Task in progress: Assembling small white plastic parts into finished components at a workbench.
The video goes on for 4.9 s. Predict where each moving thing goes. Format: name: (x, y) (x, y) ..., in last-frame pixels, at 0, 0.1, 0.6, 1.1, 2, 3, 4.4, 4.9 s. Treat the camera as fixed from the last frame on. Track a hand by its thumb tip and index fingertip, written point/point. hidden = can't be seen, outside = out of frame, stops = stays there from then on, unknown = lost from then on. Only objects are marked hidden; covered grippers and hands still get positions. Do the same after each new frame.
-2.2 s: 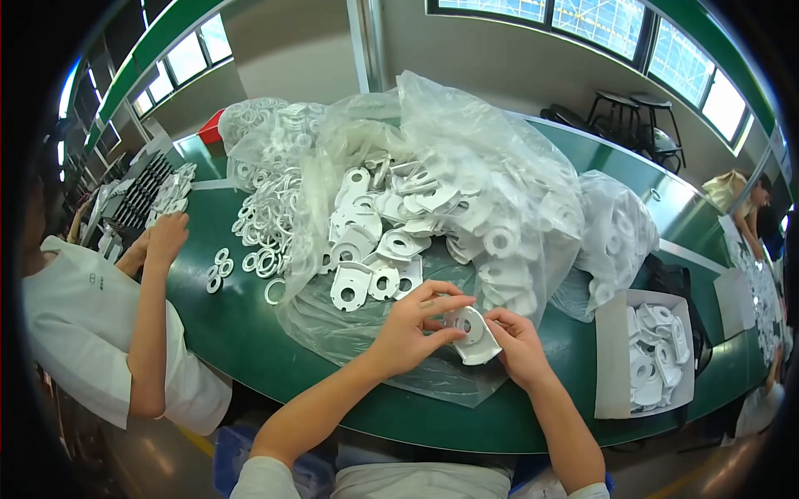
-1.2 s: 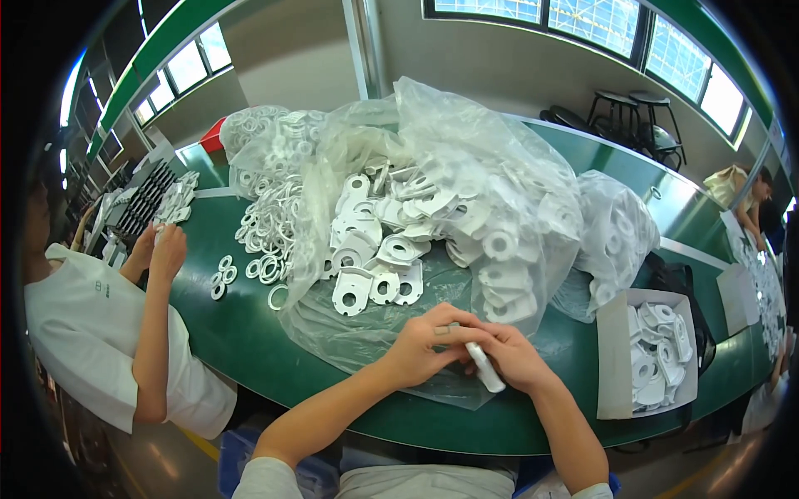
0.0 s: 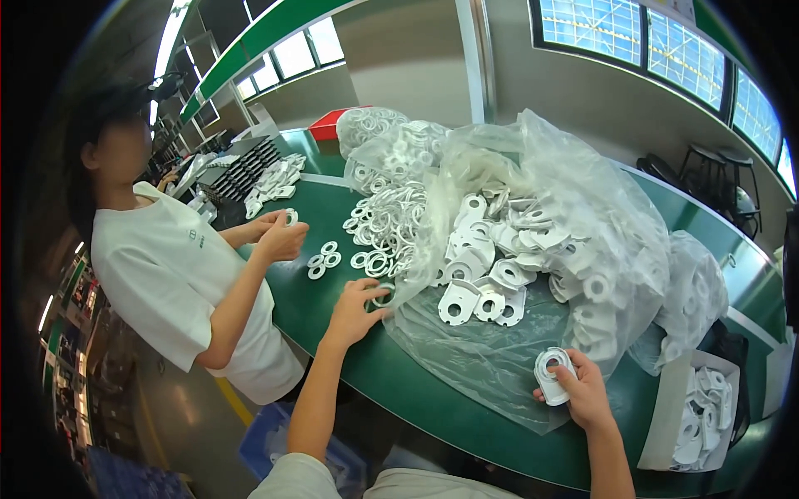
white plastic plate with hole: (553, 375) (555, 372) (555, 359) (561, 355) (565, 362) (559, 365) (560, 367) (566, 371)
thin white split ring: (383, 294) (384, 294) (560, 319) (568, 338) (569, 344) (566, 347) (567, 351) (574, 353)
left hand: (384, 302)/(383, 290) (379, 308)/(378, 298) (527, 313)/(531, 308) (547, 339)/(549, 335) (551, 349)/(557, 333) (548, 347)/(555, 334) (544, 353)/(552, 344) (550, 355)/(560, 341)
right hand: (553, 368)/(547, 360) (558, 361)/(551, 355) (568, 358)/(559, 340) (559, 369)/(565, 333) (561, 365)/(566, 337) (554, 369)/(560, 339) (555, 376)/(554, 352) (571, 358)/(556, 358)

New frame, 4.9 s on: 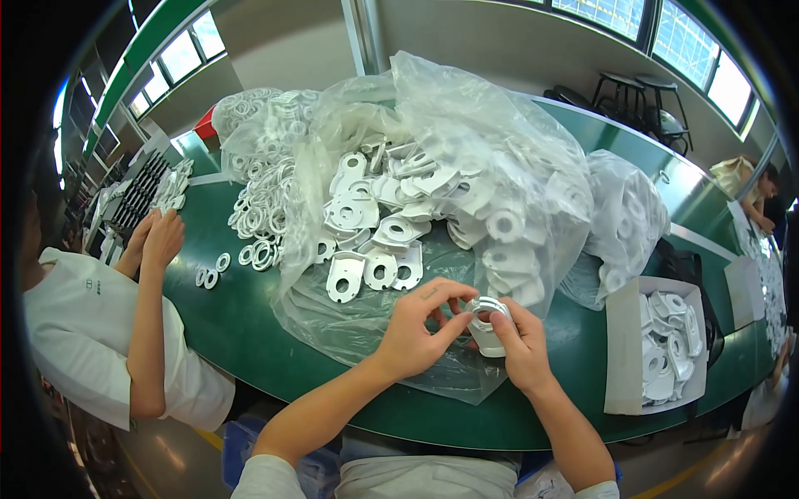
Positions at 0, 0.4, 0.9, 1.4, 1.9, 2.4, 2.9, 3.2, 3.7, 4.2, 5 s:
white plastic plate with hole: (489, 328) (482, 342) (491, 336) (679, 321) hidden hidden hidden hidden hidden hidden hidden
thin white split ring: (488, 312) (476, 328) (482, 328) hidden hidden hidden hidden hidden hidden hidden hidden
white plastic plate with hole: (380, 271) (380, 271) (380, 271) (380, 271) (387, 267) (395, 263) (464, 319) (481, 315) (485, 327) (474, 335) (473, 332)
small white plastic washer: hidden hidden hidden hidden hidden hidden (582, 258) (499, 302) (479, 313) (463, 329) (462, 326)
left hand: (465, 315)/(473, 296) (467, 318)/(472, 309) (458, 322)/(463, 308) (464, 321)/(467, 316) (417, 273)/(413, 254) (373, 251)/(373, 235) (448, 293)/(453, 286) (457, 296)/(470, 285) (469, 318)/(479, 297) (274, 298)/(273, 291) (260, 271)/(257, 264)
right hand: (492, 314)/(475, 316) (482, 321)/(468, 330) (500, 308)/(478, 325) (684, 324)/(695, 310) (633, 303)/(628, 296) (583, 270)/(601, 242) (592, 258)/(587, 256) (518, 289)/(508, 285) (483, 320)/(472, 297) (468, 330)/(459, 326) (468, 325)/(458, 322)

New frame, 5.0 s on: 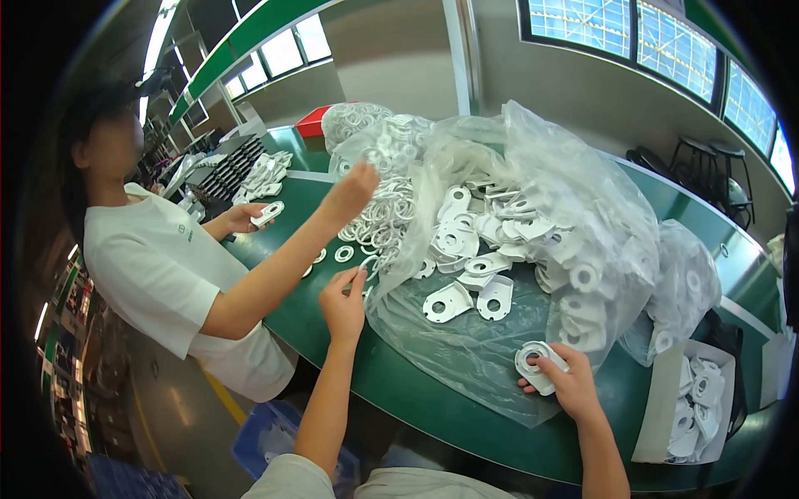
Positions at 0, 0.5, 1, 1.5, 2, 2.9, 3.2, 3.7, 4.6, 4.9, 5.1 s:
white plastic plate with hole: (541, 367) (542, 365) (535, 364) (539, 365) (555, 354) (557, 355) (558, 356) (560, 356) (548, 367) (552, 361) (547, 368)
small white plastic washer: (533, 359) (534, 355) (528, 354) (529, 354) (550, 340) (553, 344) (555, 345) (558, 345) (546, 357) (549, 349) (544, 356)
thin white split ring: (367, 263) (529, 323) (527, 346) (529, 349) (549, 339) (553, 342) (555, 342) (559, 343) (547, 354) (550, 347) (544, 354)
left hand: (360, 272)/(358, 265) (525, 307)/(528, 304) (533, 331)/(539, 325) (537, 341)/(545, 330) (537, 335)/(544, 320) (538, 339)/(545, 334) (540, 341)/(548, 332) (538, 347)/(549, 336) (543, 349)/(545, 339) (544, 357)/(556, 333) (543, 346)/(549, 341)
right hand: (539, 359)/(530, 356) (543, 353)/(533, 350) (557, 342)/(531, 346) (538, 361)/(528, 345) (554, 355)/(549, 331) (553, 350)/(547, 337) (555, 346)/(549, 336) (569, 341)/(552, 341) (561, 343)/(548, 357) (572, 338)/(554, 354) (560, 346)/(549, 354)

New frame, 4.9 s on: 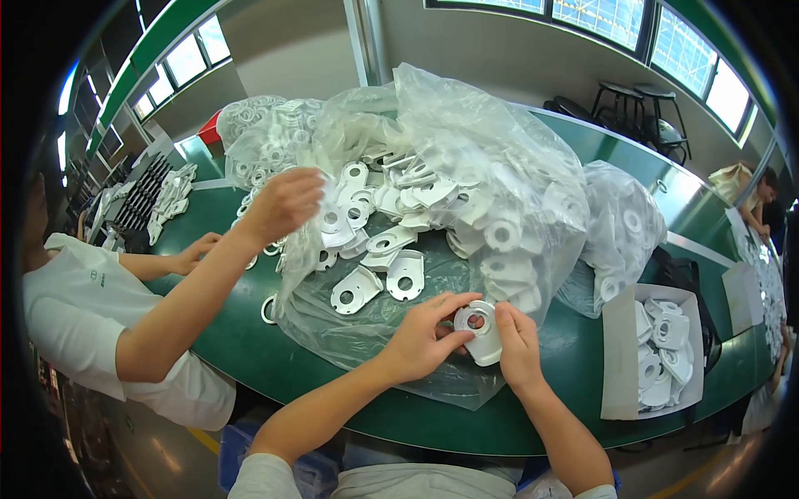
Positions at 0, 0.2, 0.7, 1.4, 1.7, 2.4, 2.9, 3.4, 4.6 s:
white plastic plate with hole: (482, 332) (478, 340) (676, 335) hidden hidden hidden hidden hidden hidden
white plastic plate with hole: (356, 289) (356, 289) (358, 288) (411, 280) (485, 316) (483, 328) (479, 316) (470, 317) (465, 359)
small white plastic washer: hidden hidden hidden hidden hidden hidden hidden (557, 291) (460, 351)
left hand: (471, 330)/(480, 301) (467, 318)/(474, 312) (376, 307)/(371, 296) (390, 282)/(392, 275) (464, 326)/(469, 316) (466, 335)/(472, 327) (461, 328)/(465, 320) (449, 304)/(463, 312) (261, 302)/(260, 293)
right hand: (499, 304)/(484, 324) (488, 315)/(478, 325) (695, 319)/(685, 335) (581, 293)/(587, 276) (578, 275)/(594, 252) (575, 266)/(587, 245) (572, 296)/(577, 270) (568, 292)/(567, 280) (466, 355)/(462, 353)

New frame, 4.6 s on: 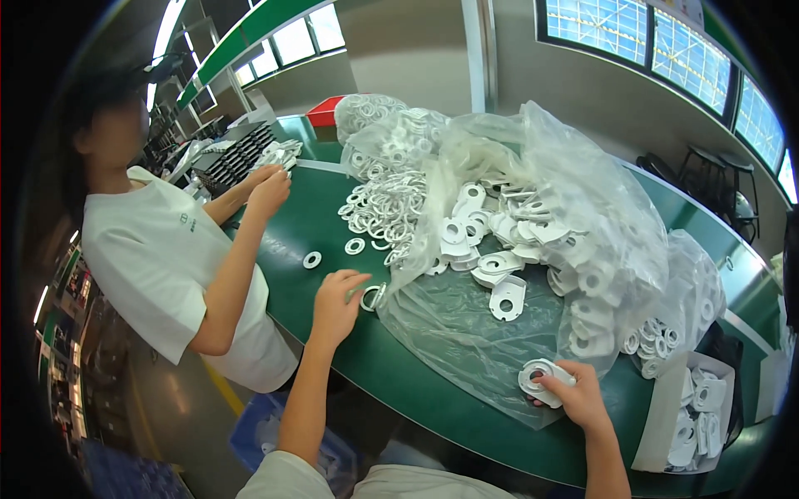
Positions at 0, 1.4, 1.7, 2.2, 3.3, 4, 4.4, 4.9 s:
white plastic plate with hole: (544, 382) (564, 349) (570, 346) (576, 350) (575, 363) (572, 364) (574, 364) (724, 395)
small white plastic washer: (537, 375) (561, 339) (566, 334) (571, 337) (574, 350) (571, 353) (570, 357) hidden
thin white split ring: (371, 298) (564, 332) (564, 333) (569, 336) (574, 348) (570, 351) (568, 356) hidden
thin white split ring: (404, 302) (404, 302) (404, 302) (404, 302) (404, 302) (404, 302) (404, 302) (371, 310)
left hand: (362, 287)/(364, 278) (551, 320)/(551, 317) (556, 331)/(553, 329) (558, 337)/(557, 325) (566, 350)/(576, 337) (566, 359)/(574, 342) (551, 350)/(549, 349) (366, 322)/(364, 302)
right hand: (542, 380)/(538, 378) (577, 348)/(563, 338) (569, 362)/(569, 334) (573, 353)/(574, 334) (588, 346)/(571, 349) (594, 345)/(572, 355) (596, 355)/(587, 366) (732, 390)/(733, 384)

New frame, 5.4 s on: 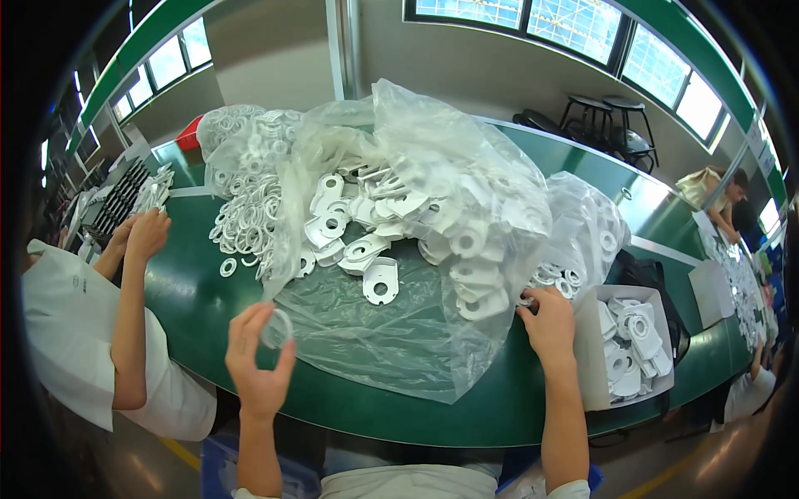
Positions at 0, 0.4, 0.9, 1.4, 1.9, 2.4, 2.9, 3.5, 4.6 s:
thin white split ring: (276, 328) (425, 339) (431, 353) (431, 353) (431, 353) (431, 353) (433, 346) (414, 286) (428, 307)
white plastic plate with hole: (381, 281) (381, 281) (379, 282) (455, 300) (446, 312) (454, 314) (469, 308) (454, 316) (444, 324)
small white plastic washer: hidden (538, 298) (522, 293) (450, 284) (442, 299) (451, 302) (465, 297) (449, 304) (436, 312)
left hand: (287, 342)/(273, 308) (425, 357)/(435, 317) (366, 307)/(371, 294) (421, 284)/(431, 284) (431, 299)/(438, 292) (427, 303)/(423, 295) (423, 368)/(439, 339) (402, 289)/(407, 272) (420, 304)/(426, 289)
right hand: (526, 308)/(530, 295) (533, 304)/(538, 296) (522, 305)/(525, 295) (454, 307)/(464, 271) (446, 317)/(454, 277) (457, 311)/(447, 295) (469, 301)/(459, 291) (459, 307)/(445, 296) (440, 327)/(431, 305)

